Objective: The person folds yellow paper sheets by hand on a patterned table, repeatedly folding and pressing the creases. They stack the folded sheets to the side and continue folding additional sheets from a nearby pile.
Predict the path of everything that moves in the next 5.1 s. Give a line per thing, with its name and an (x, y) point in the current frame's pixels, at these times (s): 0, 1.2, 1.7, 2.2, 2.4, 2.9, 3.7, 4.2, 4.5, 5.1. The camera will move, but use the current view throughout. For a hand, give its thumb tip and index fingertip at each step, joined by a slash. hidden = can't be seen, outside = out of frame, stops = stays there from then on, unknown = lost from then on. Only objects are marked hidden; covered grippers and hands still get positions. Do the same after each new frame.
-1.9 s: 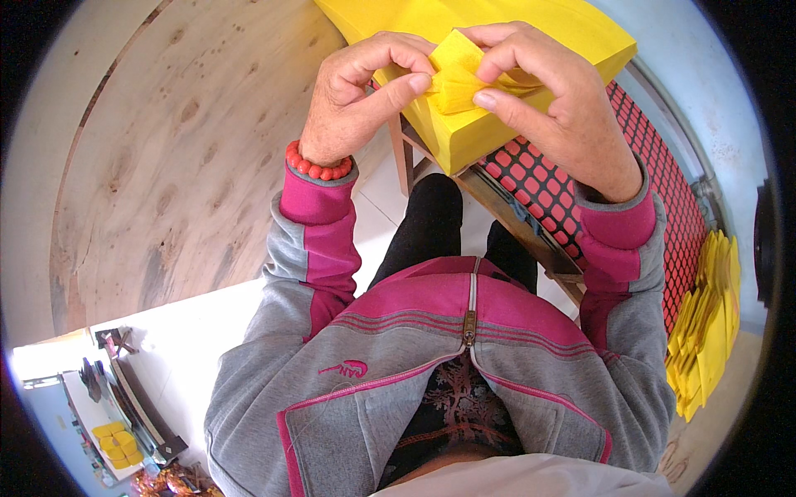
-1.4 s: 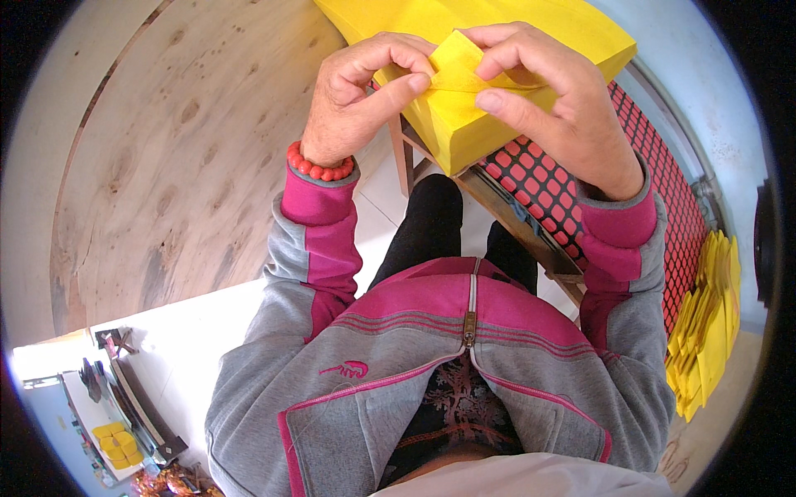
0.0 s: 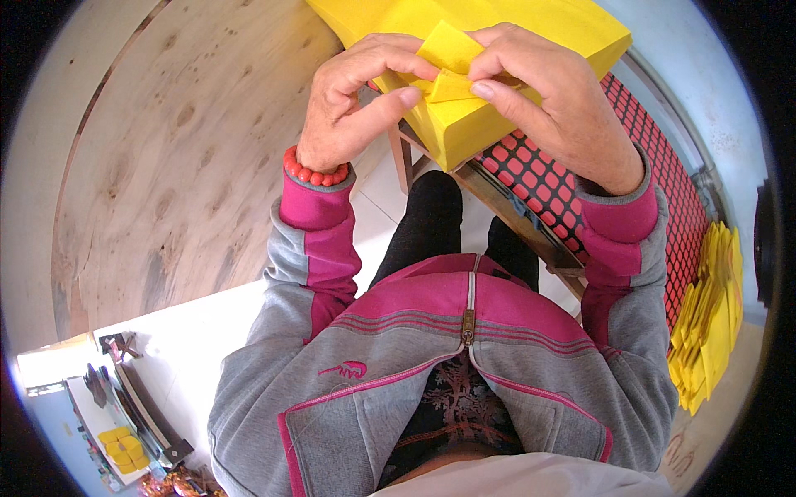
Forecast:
yellow paper sheets: (451, 52) (448, 86) (436, 107) (437, 90) (471, 52) (461, 18) (447, 43) (444, 48) (444, 50) (445, 41)
left hand: (408, 94)/(428, 77) (408, 57)/(391, 33) (425, 60)/(422, 37) (406, 54)/(404, 36) (427, 73)/(423, 61) (439, 86)/(438, 62) (438, 79)/(404, 41) (437, 89)/(411, 60) (438, 88)/(414, 65) (442, 96)/(431, 69)
right hand: (486, 89)/(490, 77) (518, 78)/(522, 51) (511, 222)/(517, 214) (526, 208)/(537, 193) (512, 232)/(523, 222) (528, 97)/(523, 71) (479, 72)/(483, 62) (476, 74)/(484, 61) (477, 73)/(482, 60) (481, 79)/(481, 59)

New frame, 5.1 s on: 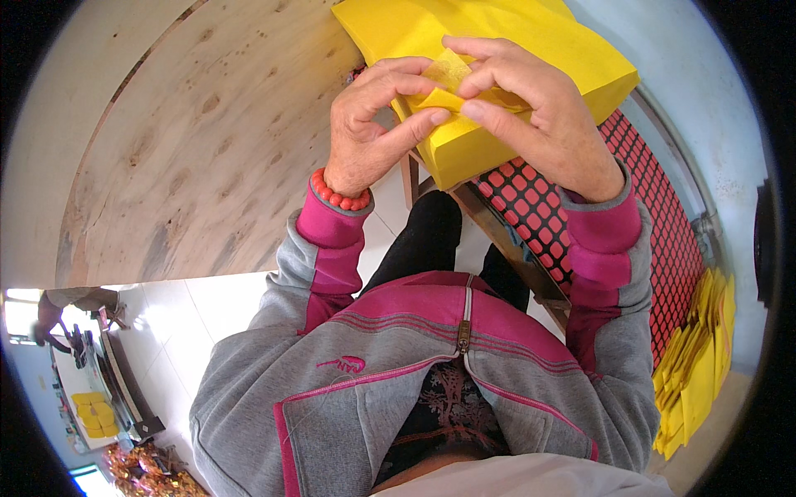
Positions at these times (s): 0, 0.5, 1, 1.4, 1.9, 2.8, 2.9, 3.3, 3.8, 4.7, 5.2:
left hand: (440, 119)/(433, 93) (440, 112)/(419, 72) (438, 114)/(416, 93) (440, 116)/(422, 95) (438, 118)/(427, 92) (437, 114)/(419, 92) (436, 117)/(423, 94) (437, 117)/(434, 99) (435, 116)/(432, 92) (435, 108)/(410, 84) (435, 111)/(417, 90)
right hand: (475, 105)/(477, 87) (476, 94)/(477, 87) (472, 91)/(479, 82) (476, 91)/(481, 84) (476, 103)/(478, 84) (468, 98)/(480, 85) (469, 97)/(480, 84) (473, 109)/(470, 72) (467, 101)/(471, 90) (462, 99)/(474, 85) (463, 97)/(475, 83)

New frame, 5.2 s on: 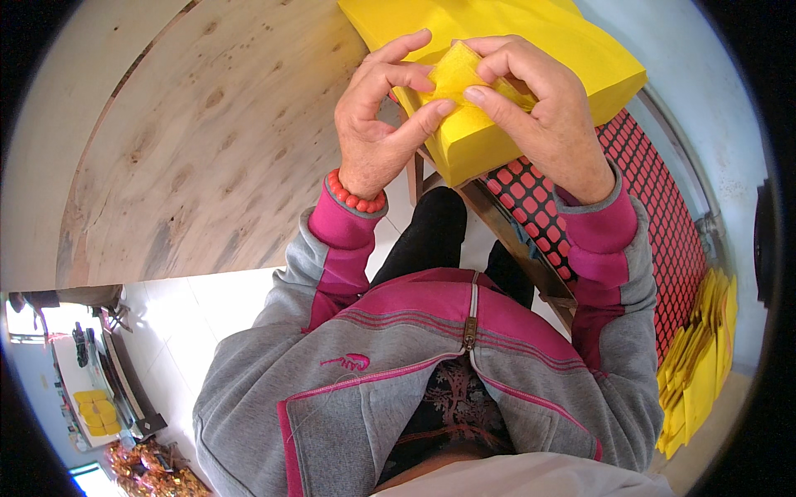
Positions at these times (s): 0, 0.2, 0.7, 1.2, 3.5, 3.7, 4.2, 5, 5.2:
yellow paper sheets: (456, 68) (458, 69) (457, 68) (456, 69) (461, 127) (461, 116) (488, 67) (457, 71) (460, 71)
left hand: (446, 107)/(428, 85) (447, 107)/(429, 87) (446, 109)/(429, 88) (446, 110)/(429, 91) (451, 98)/(451, 91) (445, 100)/(452, 92) (451, 109)/(446, 94) (448, 97)/(424, 87) (446, 101)/(418, 89)
right hand: (476, 93)/(488, 79) (475, 94)/(489, 79) (475, 98)/(490, 84) (476, 95)/(483, 81) (532, 229)/(543, 219) (532, 224)/(547, 214) (502, 296)/(506, 289) (486, 95)/(485, 87) (488, 93)/(489, 88)

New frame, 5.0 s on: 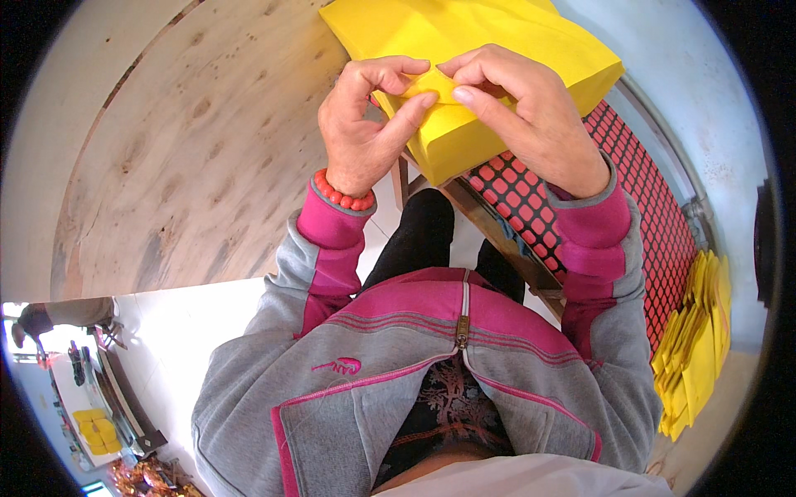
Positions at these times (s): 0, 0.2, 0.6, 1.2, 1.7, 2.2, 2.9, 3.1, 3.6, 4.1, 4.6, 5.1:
left hand: (428, 97)/(404, 89) (426, 102)/(398, 91) (425, 106)/(410, 84) (429, 113)/(423, 93) (428, 111)/(416, 82) (426, 112)/(421, 89) (429, 114)/(418, 81) (430, 109)/(411, 82) (430, 115)/(422, 90) (424, 112)/(427, 94) (430, 113)/(419, 82) (429, 111)/(402, 79)

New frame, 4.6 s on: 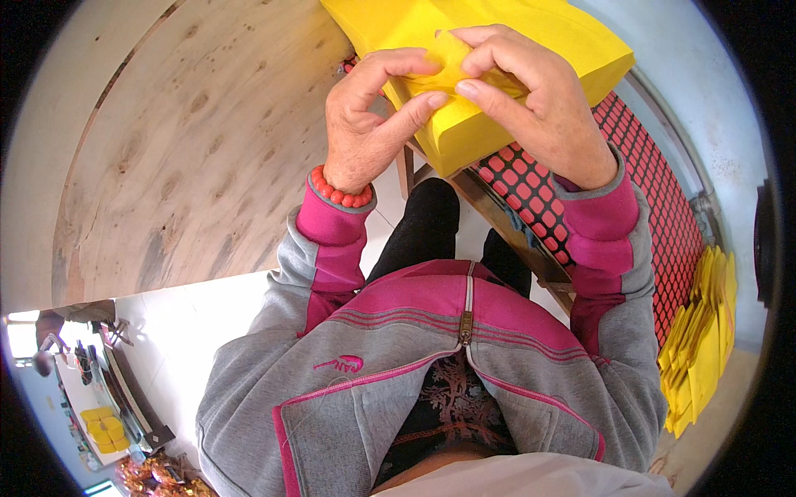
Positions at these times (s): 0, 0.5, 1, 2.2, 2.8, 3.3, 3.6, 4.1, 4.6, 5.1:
left hand: (439, 103)/(427, 70) (438, 101)/(409, 67) (438, 101)/(419, 73) (438, 100)/(424, 76) (437, 101)/(429, 80) (437, 102)/(430, 80) (438, 104)/(432, 79) (438, 98)/(413, 65) (438, 97)/(416, 73) (430, 89)/(417, 77)

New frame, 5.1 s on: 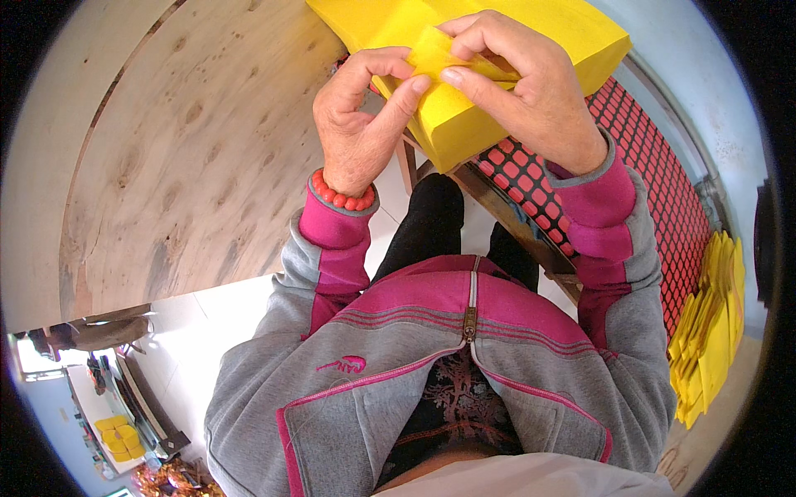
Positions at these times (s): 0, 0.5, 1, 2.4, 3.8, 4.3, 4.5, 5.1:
yellow paper sheets: (433, 52) (452, 48) (430, 94) (442, 57) stops
left hand: (421, 85)/(407, 74) (410, 76)/(418, 70) (392, 67)/(415, 59) (393, 91)/(427, 81) (412, 85)/(417, 73) (407, 77)/(410, 69) (404, 85)/(415, 75) (406, 73)/(405, 64)
right hand: (457, 74)/(467, 59) (492, 22)/(493, 18) (480, 263)/(481, 257) (469, 102)/(463, 82) (467, 94)/(472, 80) stops

